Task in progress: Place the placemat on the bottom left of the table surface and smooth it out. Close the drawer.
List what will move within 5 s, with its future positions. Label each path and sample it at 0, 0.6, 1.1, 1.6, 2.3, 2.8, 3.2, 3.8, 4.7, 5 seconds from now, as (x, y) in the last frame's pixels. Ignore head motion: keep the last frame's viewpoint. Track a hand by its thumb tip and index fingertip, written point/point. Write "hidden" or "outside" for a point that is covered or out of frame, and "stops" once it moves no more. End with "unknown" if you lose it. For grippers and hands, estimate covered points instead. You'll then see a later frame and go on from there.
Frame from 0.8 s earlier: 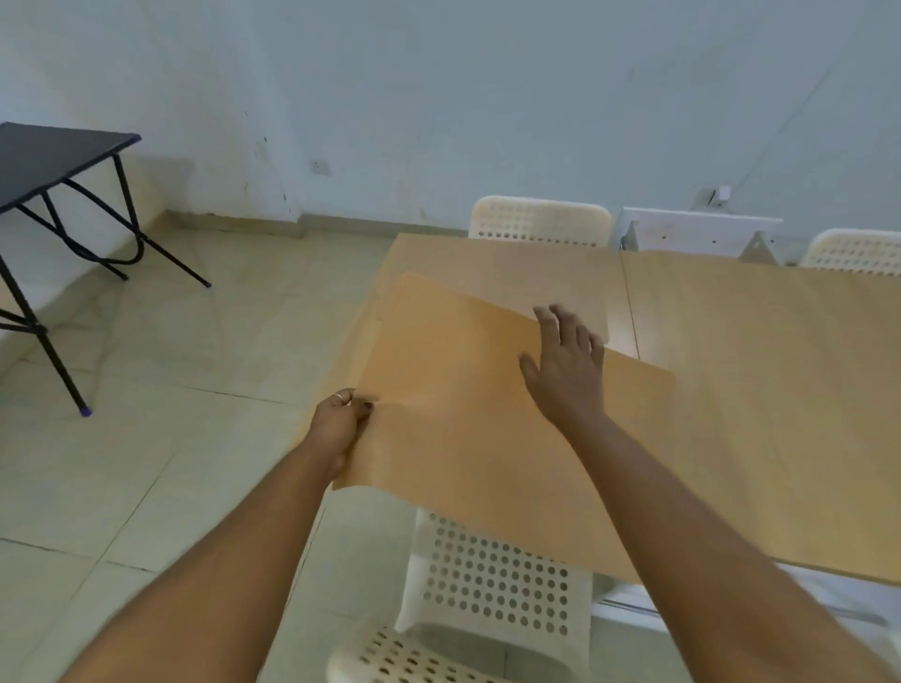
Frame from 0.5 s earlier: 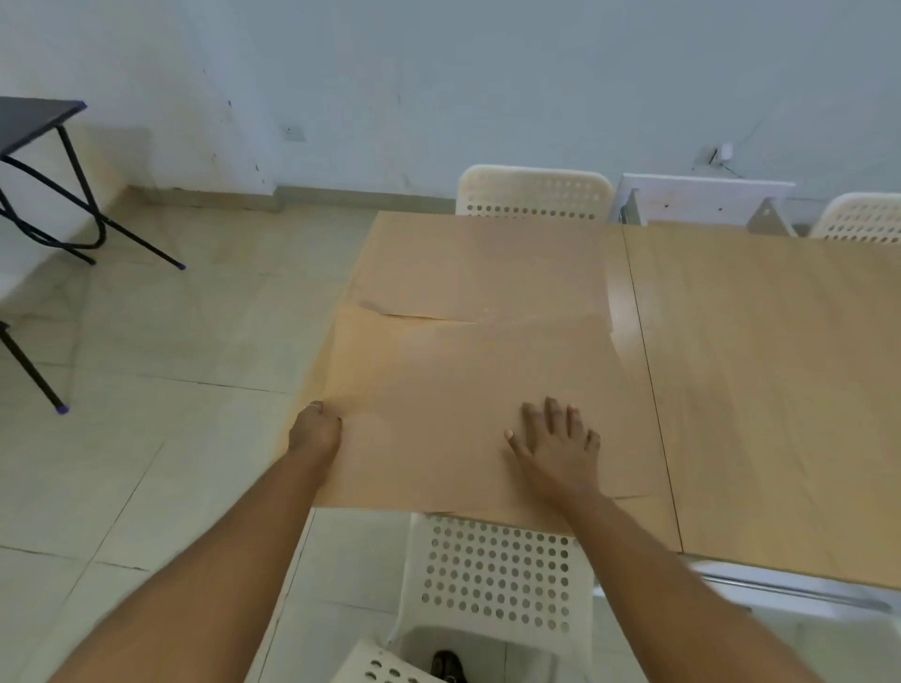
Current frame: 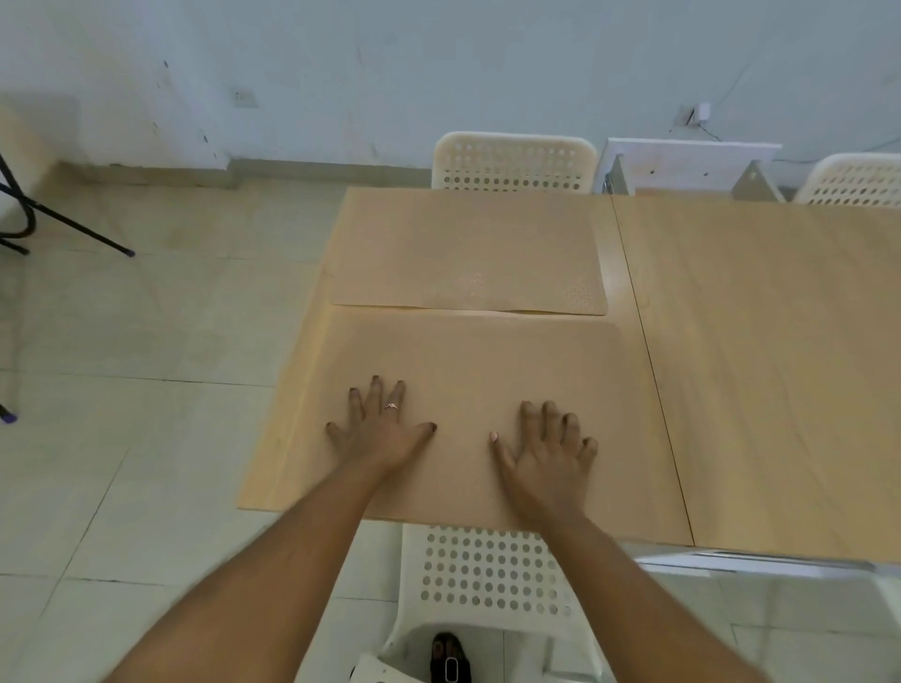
tan placemat: (472, 413) (467, 410) (463, 412) (474, 409) (464, 409) (461, 408) (465, 394) stops
left hand: (430, 420)/(397, 378) (438, 402)/(407, 360) (449, 392)/(426, 350) (447, 390)/(427, 349) (344, 467)/(321, 417) (435, 455)/(416, 403) (440, 439)/(421, 389) (378, 474)/(356, 393) (99, 119)/(96, 89) (175, 30)/(178, 8)
right hand: (500, 434)/(527, 401) (490, 405)/(518, 379) (456, 355)/(479, 322) (461, 381)/(486, 348) (450, 399)/(472, 365) (484, 421)/(507, 390) (522, 419)/(539, 392) (492, 435)/(505, 389) (148, 99)/(165, 88) (216, 13)/(229, 4)

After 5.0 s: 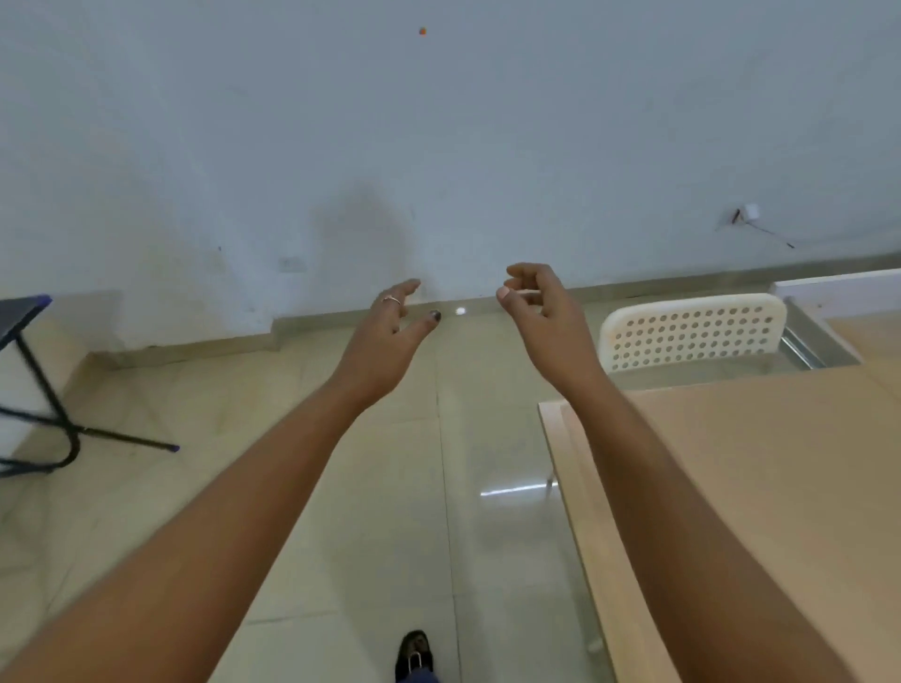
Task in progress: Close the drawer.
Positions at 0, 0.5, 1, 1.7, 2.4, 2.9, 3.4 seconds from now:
white drawer with metal handle: (855, 315) (855, 315) (855, 315) (855, 315) outside outside outside
left hand: (434, 309)/(419, 276) (558, 172)/(561, 156) (694, 135)/(705, 128) (894, 191)/outside outside outside outside
right hand: (502, 289)/(505, 271) (601, 170)/(610, 164) (713, 138)/(725, 136) outside (879, 271)/(868, 277) outside outside

